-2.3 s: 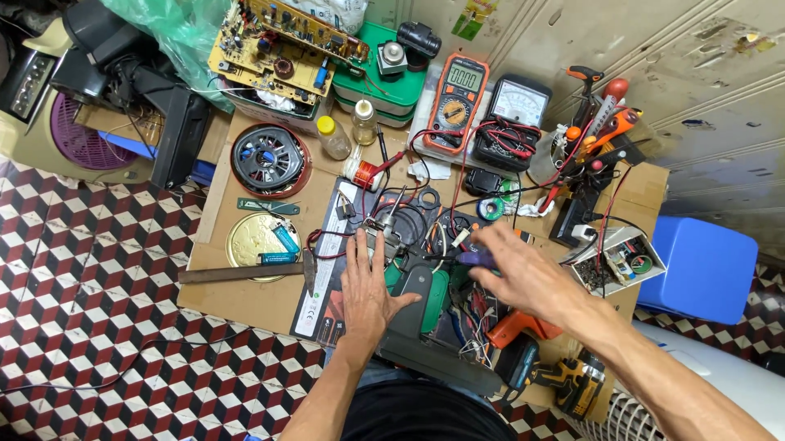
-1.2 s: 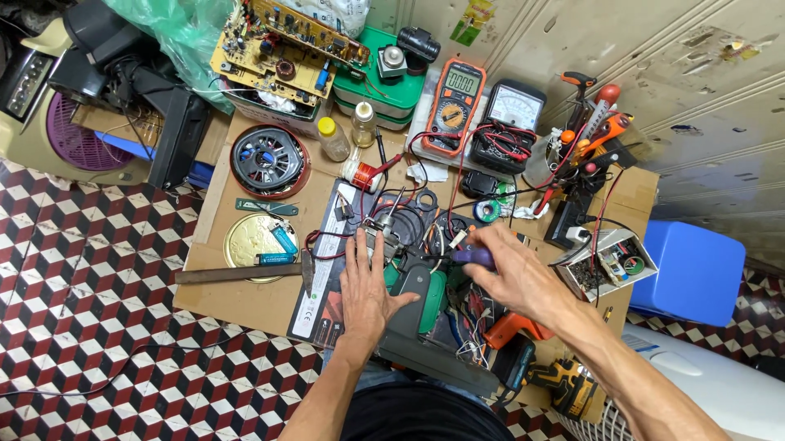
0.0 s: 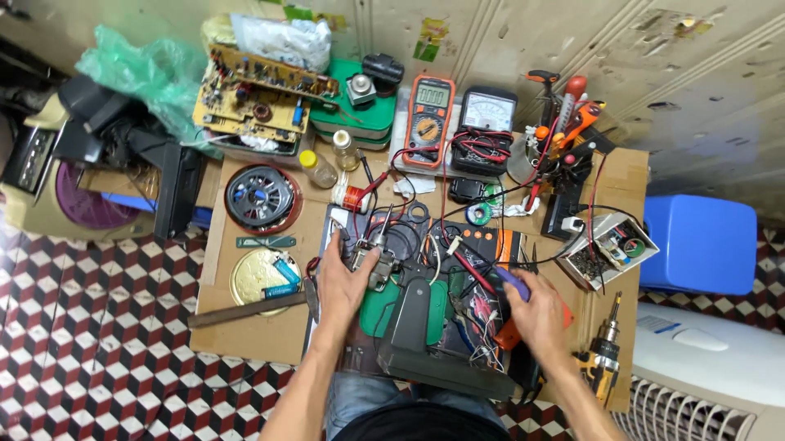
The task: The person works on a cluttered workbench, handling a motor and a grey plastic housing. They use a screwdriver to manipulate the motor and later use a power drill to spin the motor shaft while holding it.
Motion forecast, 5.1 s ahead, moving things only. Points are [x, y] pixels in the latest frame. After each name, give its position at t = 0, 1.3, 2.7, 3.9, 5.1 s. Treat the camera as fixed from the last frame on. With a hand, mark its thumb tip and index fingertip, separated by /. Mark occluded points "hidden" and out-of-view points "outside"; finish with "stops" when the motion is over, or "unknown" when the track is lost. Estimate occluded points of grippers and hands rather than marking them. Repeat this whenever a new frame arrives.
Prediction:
metal fan motor with short shaft: [374, 263] [360, 286] [363, 250] [402, 238] [381, 283]
grey plastic fan housing: [423, 341] [416, 366] [383, 379] [395, 378] [432, 375]
purple-handled tool: [512, 282] [486, 314] stops
left hand: [377, 253]/[333, 231] [365, 319]/[366, 250] [348, 286]/[375, 195] [366, 256]/[359, 214] [347, 291]/[389, 294]
right hand: [507, 291]/[509, 280] [393, 355]/[443, 320] [382, 350]/[391, 336] [399, 351]/[401, 338] [407, 353]/[456, 325]

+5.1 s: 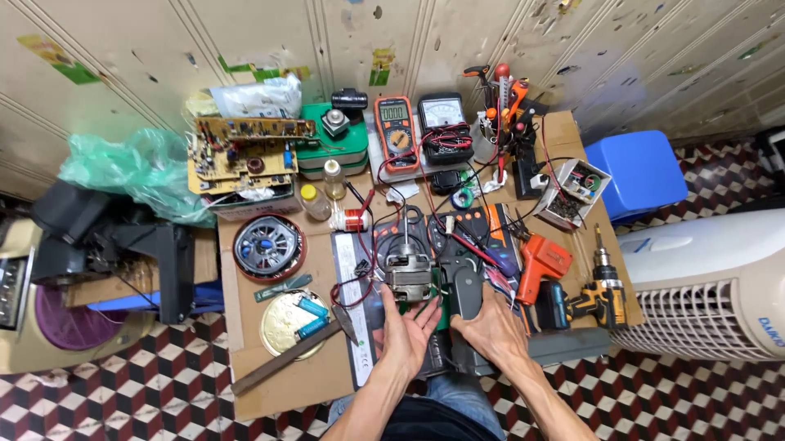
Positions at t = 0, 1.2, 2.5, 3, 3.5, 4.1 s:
metal fan motor with short shaft: [408, 276] [404, 292] [415, 293] stops
grey plastic fan housing: [485, 325] [508, 263] [500, 248] stops
left hand: [383, 290]/[418, 286] [394, 315]/[420, 313] [417, 296]/[408, 296] [410, 295]/[414, 295] [404, 281]/[409, 293] [413, 294]/[416, 296]
right hand: [456, 320]/[485, 284] [458, 293]/[463, 245] [446, 288]/[451, 286] [457, 285]/[458, 283] [453, 270]/[455, 269] [457, 290]/[455, 290]

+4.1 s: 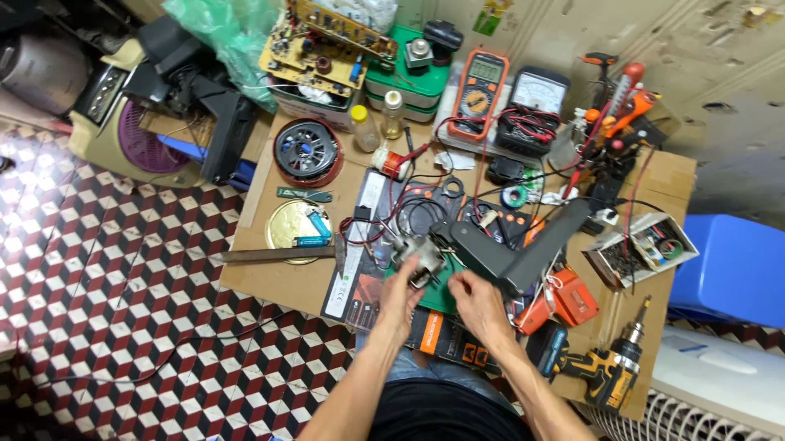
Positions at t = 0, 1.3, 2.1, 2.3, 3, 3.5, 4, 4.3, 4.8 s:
metal fan motor with short shaft: [421, 261] [425, 272] [428, 268] [429, 270] stops
left hand: [411, 262]/[417, 265] [402, 229]/[393, 241] [393, 229]/[404, 231] [395, 227]/[401, 235] [387, 226]/[401, 231] [388, 226]/[396, 236] [392, 228]/[408, 242] [401, 236]/[409, 244] [407, 233]/[403, 242]
right hand: [454, 281]/[454, 279] [431, 326]/[435, 326] [418, 336]/[424, 334] [417, 335]/[422, 333] [418, 336]/[424, 334] [417, 335]/[422, 334] stops

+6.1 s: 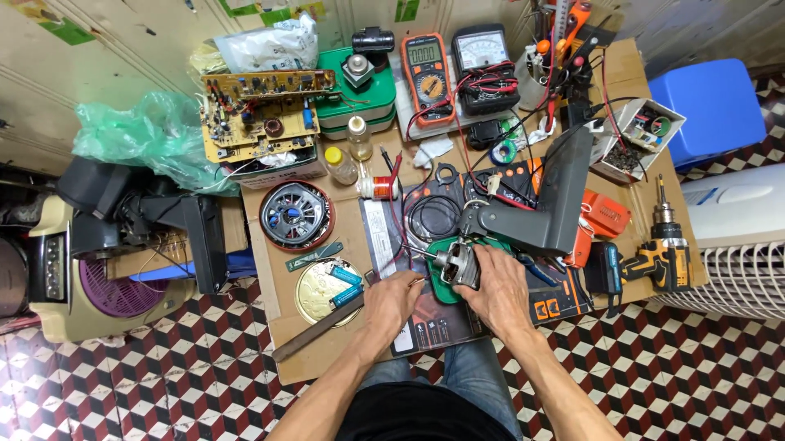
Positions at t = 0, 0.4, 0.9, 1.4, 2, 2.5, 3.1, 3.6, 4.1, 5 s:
red and black wires with black capacitor: [402, 267] [421, 292] [407, 299] [382, 249] [375, 275] [375, 275] hidden hidden hidden hidden
red and white solder spool: [380, 187] [384, 190] [368, 175] [368, 175] [368, 175] [368, 175] [368, 175] hidden hidden hidden
left hand: [422, 286]/[419, 279] [429, 306]/[418, 295] [427, 265]/[408, 278] [363, 215]/[360, 213] [418, 296]/[418, 289] [366, 314]/[359, 305] [279, 416]/[282, 394] outside outside outside
right hand: [458, 291]/[477, 244] [458, 291]/[479, 244] [459, 316]/[453, 319] [412, 362]/[409, 346] [429, 272]/[417, 257] [407, 261]/[404, 265] [289, 412]/[286, 410] outside outside unknown

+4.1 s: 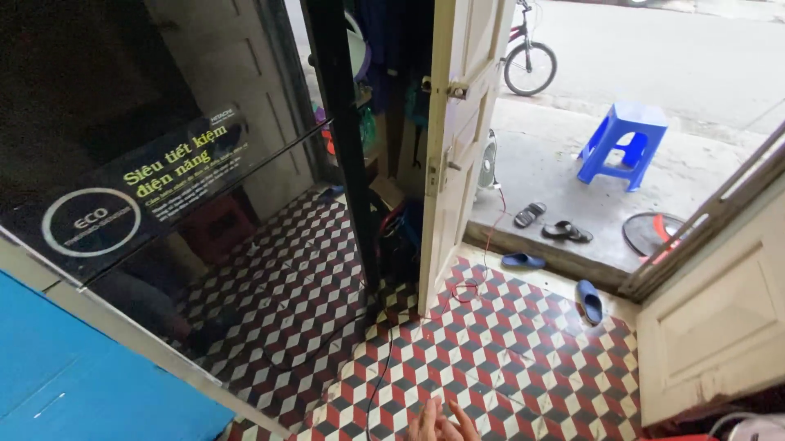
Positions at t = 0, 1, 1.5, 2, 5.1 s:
cream wooden door: [460, 147] [459, 48] [442, 66] hidden [374, 94]
left hand: [442, 392]/[433, 384] [445, 155]/[421, 158] [455, 156]/[436, 171] unknown

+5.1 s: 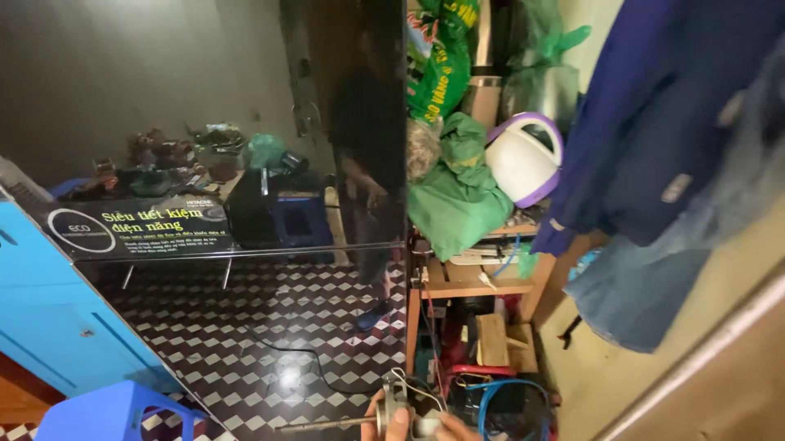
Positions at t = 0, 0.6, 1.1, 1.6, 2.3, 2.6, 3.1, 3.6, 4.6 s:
long-shaft motor with white wires: [405, 419] [457, 404] [468, 389] [431, 388] outside outside outside [484, 405] [469, 413]
left hand: [398, 405]/[383, 391] [416, 394]/[439, 363] [416, 385]/[452, 343] [377, 382]/[400, 331] outside/[294, 417] outside/[299, 418] outside/[345, 415] [463, 421]/[442, 359] outside/[429, 388]
right hand: [438, 434]/[438, 418] [537, 434]/[521, 372] outside/[498, 381] [466, 432]/[452, 374] outside/[389, 429] outside outside [534, 422]/[502, 375] [522, 408]/[492, 392]

